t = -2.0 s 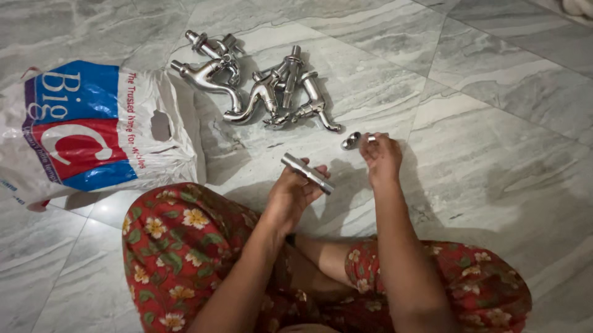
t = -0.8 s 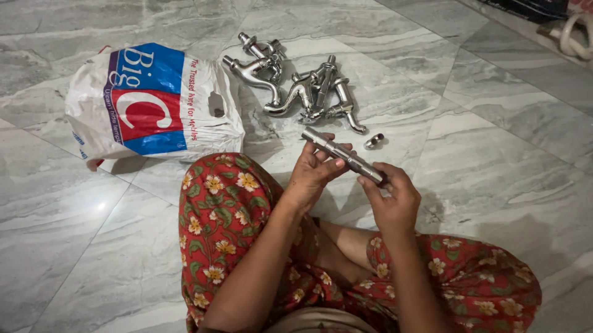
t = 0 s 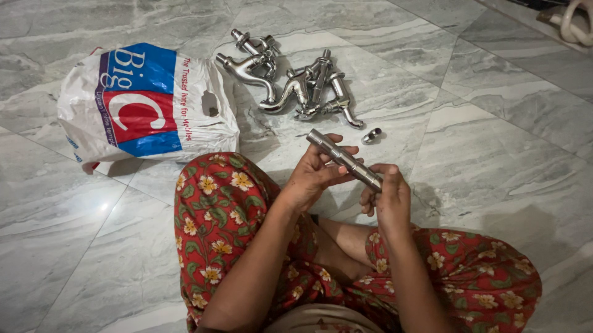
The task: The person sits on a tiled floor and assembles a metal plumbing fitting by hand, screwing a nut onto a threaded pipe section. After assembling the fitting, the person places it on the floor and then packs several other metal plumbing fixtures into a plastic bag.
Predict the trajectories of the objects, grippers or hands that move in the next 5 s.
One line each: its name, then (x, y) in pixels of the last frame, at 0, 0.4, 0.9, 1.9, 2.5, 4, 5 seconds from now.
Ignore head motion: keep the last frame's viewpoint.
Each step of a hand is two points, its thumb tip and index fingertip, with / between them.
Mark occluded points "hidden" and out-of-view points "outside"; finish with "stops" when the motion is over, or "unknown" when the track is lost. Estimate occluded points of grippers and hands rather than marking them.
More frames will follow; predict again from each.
right hand: (392, 166)/(370, 172) (369, 187)/(378, 167) (386, 178)/(377, 166) (380, 181)/(373, 170) (363, 185)/(380, 169) (366, 187)/(372, 172) (361, 184)/(359, 183)

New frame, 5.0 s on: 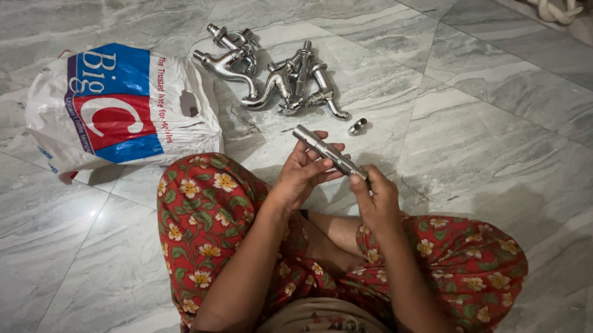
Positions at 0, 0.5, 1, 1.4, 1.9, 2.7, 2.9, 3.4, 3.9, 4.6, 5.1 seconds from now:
long chrome pipe section: (321, 147) (323, 148) (323, 148) (325, 149) (331, 152) (336, 157) (333, 157) (343, 156) (327, 163) (338, 158) (343, 155)
short chrome pipe extension: (357, 173) (358, 178) (353, 177) (353, 171) (353, 174) (349, 184) (351, 182) (358, 182) (349, 182) (358, 181) (363, 182)
left hand: (330, 161)/(325, 134) (332, 163)/(327, 135) (333, 163)/(330, 141) (332, 157)/(330, 138) (326, 144)/(334, 143) (333, 149)/(339, 141) (330, 149)/(330, 143) (325, 147)/(334, 130) (324, 142)/(316, 147) (330, 146)/(329, 144) (325, 143)/(337, 128)
right hand: (354, 177)/(353, 176) (358, 179)/(362, 171) (363, 171)/(351, 183) (342, 174)/(352, 159) (339, 168)/(351, 156) (345, 172)/(336, 171) (335, 175)/(342, 165) (341, 173)/(360, 164) (335, 180)/(347, 167) (344, 177)/(357, 163) (344, 174)/(361, 162)

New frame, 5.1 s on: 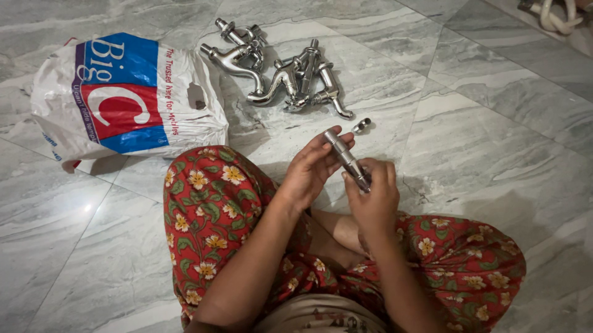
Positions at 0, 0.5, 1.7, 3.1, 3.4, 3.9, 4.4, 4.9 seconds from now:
long chrome pipe section: (345, 155) (326, 162) (348, 158) (324, 136) (320, 137) stops
short chrome pipe extension: (363, 183) (349, 184) (337, 166) (352, 170) stops
left hand: (327, 143)/(339, 128) (329, 137)/(321, 147) (330, 149)/(356, 154) (333, 155)/(297, 117) (334, 155)/(326, 129) (338, 159)/(331, 132) stops
right hand: (345, 175)/(362, 163) (338, 181)/(348, 168) (374, 162)/(359, 152) (348, 178)/(361, 166) (353, 177)/(364, 165) (370, 162)/(357, 168) (354, 181)/(374, 160) (360, 181)/(369, 163)

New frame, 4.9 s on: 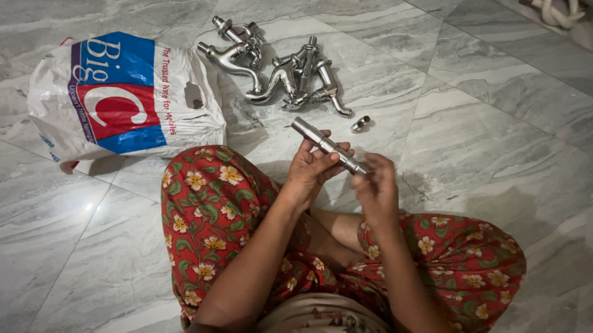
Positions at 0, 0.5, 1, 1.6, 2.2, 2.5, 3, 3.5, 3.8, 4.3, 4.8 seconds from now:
long chrome pipe section: (319, 139) (319, 139) (319, 140) (318, 141) (320, 142) (321, 142) (322, 140) (324, 141) (320, 142) (316, 143) (295, 146)
short chrome pipe extension: (355, 166) (356, 167) (357, 167) (353, 166) (352, 167) (356, 165) (356, 165) (357, 165) (351, 164) (347, 158) (325, 153)
left hand: (334, 155)/(327, 132) (333, 156)/(327, 133) (334, 155)/(327, 134) (333, 155)/(327, 134) (335, 157)/(330, 135) (337, 156)/(331, 134) (337, 155)/(331, 134) (339, 157)/(332, 134) (336, 154)/(327, 134) (306, 141)/(325, 133) (284, 145)/(299, 138)
right hand: (359, 180)/(368, 161) (360, 177)/(366, 162) (360, 179)/(369, 163) (352, 177)/(361, 163) (363, 167)/(355, 172) (358, 181)/(373, 163) (356, 181)/(369, 164) (355, 172)/(358, 166) (363, 162)/(353, 168) (364, 145)/(377, 135) (346, 139)/(360, 139)

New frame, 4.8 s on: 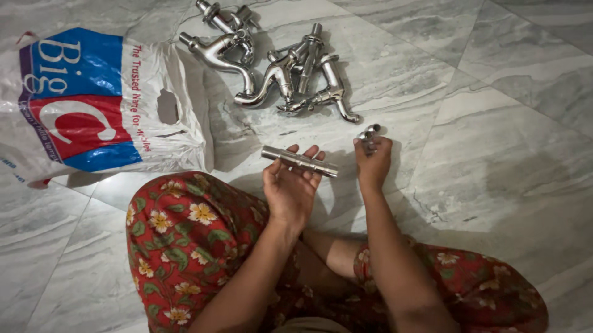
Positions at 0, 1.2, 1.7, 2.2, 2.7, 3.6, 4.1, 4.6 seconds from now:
long chrome pipe section: (290, 159) (289, 160) (292, 161) (293, 159) (293, 156) (297, 155) (302, 156) (300, 159)
short chrome pipe extension: (325, 169) (330, 178) (332, 181) (333, 179) (332, 180) (335, 179) (336, 185) (335, 187)
small chrome threaded fitting: (366, 138) (332, 243) (319, 255) (311, 283) (316, 299) (333, 266) (331, 279) (335, 274)
left hand: (275, 160)/(296, 148) (306, 178)/(298, 145) (310, 176)/(301, 147) (313, 172)/(303, 145) (312, 171)/(304, 148) (318, 170)/(308, 148) (322, 174)/(313, 151) (326, 179)/(313, 148)
right hand: (355, 140)/(373, 140) (352, 197)/(358, 182) (347, 200)/(355, 182) (347, 204)/(351, 193) (345, 207)/(356, 190) (334, 202)/(350, 183) (334, 202)/(351, 184) (336, 204)/(349, 190)

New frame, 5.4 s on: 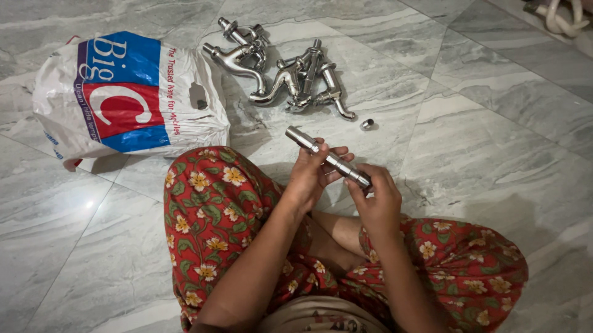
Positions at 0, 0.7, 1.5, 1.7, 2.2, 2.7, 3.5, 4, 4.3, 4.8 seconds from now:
small chrome threaded fitting: (361, 181) (359, 178) (355, 177) stops
left hand: (326, 145)/(324, 140) (333, 154)/(319, 145) stops
right hand: (349, 180)/(361, 166) (368, 171)/(368, 164) (361, 175)/(360, 174) (361, 181)/(366, 167) (352, 185)/(362, 173) (355, 171)/(353, 175) (353, 180)/(357, 172) (360, 171)/(351, 179) (351, 179)/(359, 174) (348, 176)/(348, 178)

